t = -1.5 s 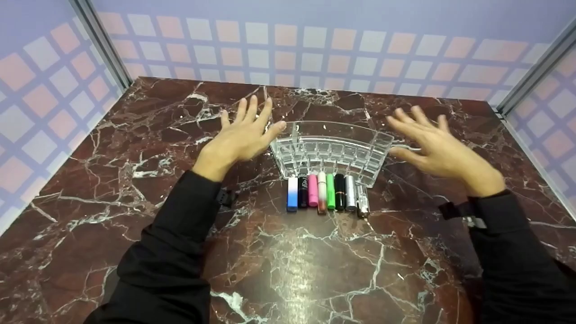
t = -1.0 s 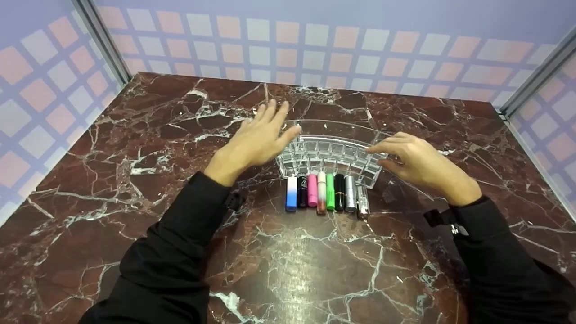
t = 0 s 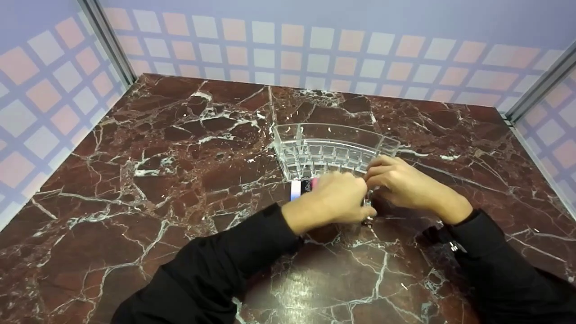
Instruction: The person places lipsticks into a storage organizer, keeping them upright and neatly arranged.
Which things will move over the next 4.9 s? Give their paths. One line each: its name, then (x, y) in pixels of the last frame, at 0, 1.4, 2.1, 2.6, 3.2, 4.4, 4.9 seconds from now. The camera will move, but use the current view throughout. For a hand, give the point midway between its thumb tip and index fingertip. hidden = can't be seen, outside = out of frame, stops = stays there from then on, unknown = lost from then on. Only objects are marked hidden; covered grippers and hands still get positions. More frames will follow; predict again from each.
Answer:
clear-capped silver lipstick with red tip: (368, 205) hidden (374, 181) (381, 149) (380, 147) (385, 150) (385, 151)
left hand: (360, 206) (368, 213) (356, 186) (367, 162) (370, 159) (375, 157) (377, 159)
right hand: (368, 186) (373, 193) (381, 179) (385, 138) (383, 129) (386, 135) (388, 139)

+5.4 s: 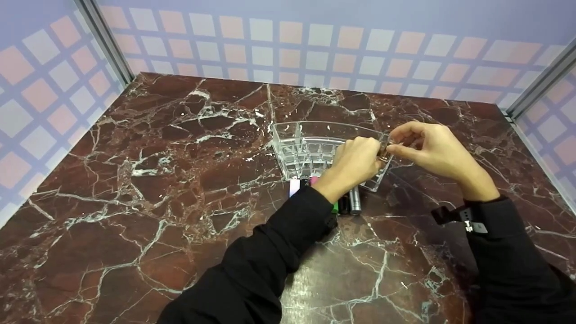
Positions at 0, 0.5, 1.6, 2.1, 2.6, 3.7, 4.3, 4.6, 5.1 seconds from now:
silver cylindrical lipstick: (355, 199) (355, 199) (355, 199) (355, 199) (355, 199) hidden (367, 192) (371, 190) (372, 179)
left hand: (372, 157) (371, 156) (371, 157) (369, 156) (356, 185) (358, 200) (359, 205) (358, 204) (357, 190)
right hand: (385, 142) (384, 144) (382, 147) (384, 136) (367, 154) (360, 185) (366, 186) (370, 187) (371, 175)

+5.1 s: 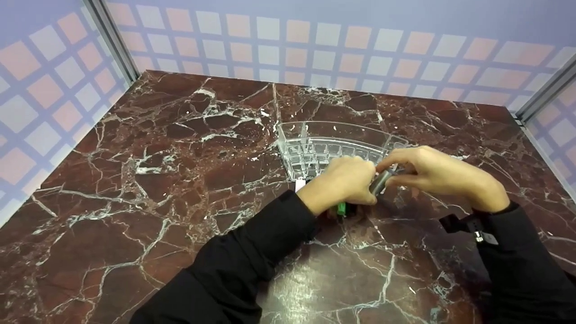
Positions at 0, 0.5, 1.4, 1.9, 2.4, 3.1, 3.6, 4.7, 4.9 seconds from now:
silver cylindrical lipstick: (382, 181) (382, 163) (380, 148) stops
left hand: (364, 192) (371, 177) (368, 156) (366, 157) (366, 156) (369, 154) (370, 154) (355, 174) (352, 188)
right hand: (379, 177) (383, 154) (382, 135) (381, 137) (378, 136) (375, 141) (373, 146) (377, 140) (370, 148)

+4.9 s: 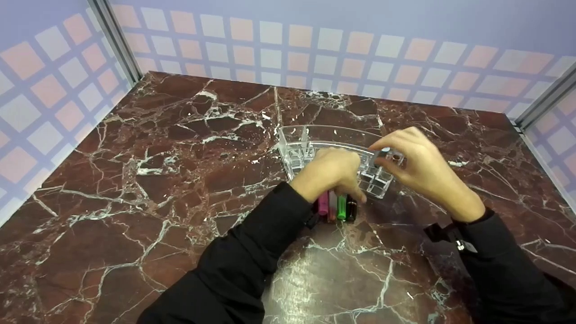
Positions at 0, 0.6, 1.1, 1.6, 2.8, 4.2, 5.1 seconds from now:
black lipstick with gold band: (351, 208) hidden hidden (362, 197) (376, 165) (370, 148) (368, 151)
green lipstick: (341, 206) (341, 206) (341, 206) (341, 215) (358, 202) stops
left hand: (351, 192) (343, 213) (345, 214) (348, 214) (356, 175) (358, 154) (355, 156)
right hand: (370, 154) (354, 187) (353, 190) (355, 194) (377, 162) (374, 137) (369, 141)

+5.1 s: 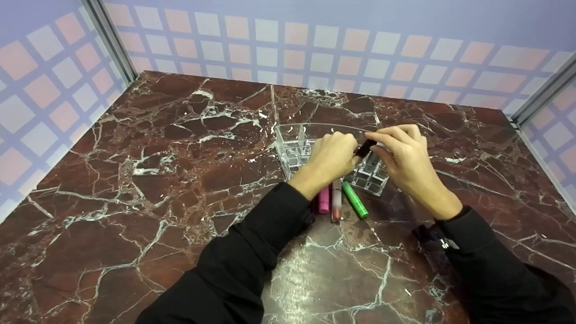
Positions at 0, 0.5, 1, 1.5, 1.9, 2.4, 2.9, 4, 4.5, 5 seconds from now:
left hand: (352, 154) (352, 153) (352, 153) (351, 148) (324, 138) (289, 155) (290, 175) (289, 192) (289, 191) (293, 186)
right hand: (366, 139) (364, 139) (364, 140) (363, 139) (362, 134) (319, 155) (293, 202) (297, 209) stops

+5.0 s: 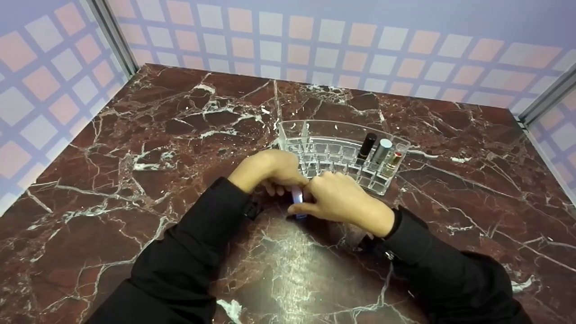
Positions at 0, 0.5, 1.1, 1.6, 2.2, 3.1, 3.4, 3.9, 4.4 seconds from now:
blue and white gradient lipstick: (298, 198) (299, 191) (303, 169) (304, 133) (305, 128) (298, 138) (296, 143) stops
left hand: (295, 184) (296, 177) (295, 151) (300, 127) (306, 120) (300, 125) (299, 131) (297, 136) (292, 140)
right hand: (301, 206) (302, 203) (299, 180) (296, 147) (296, 138) (296, 142) (296, 141) (296, 143) (296, 147)

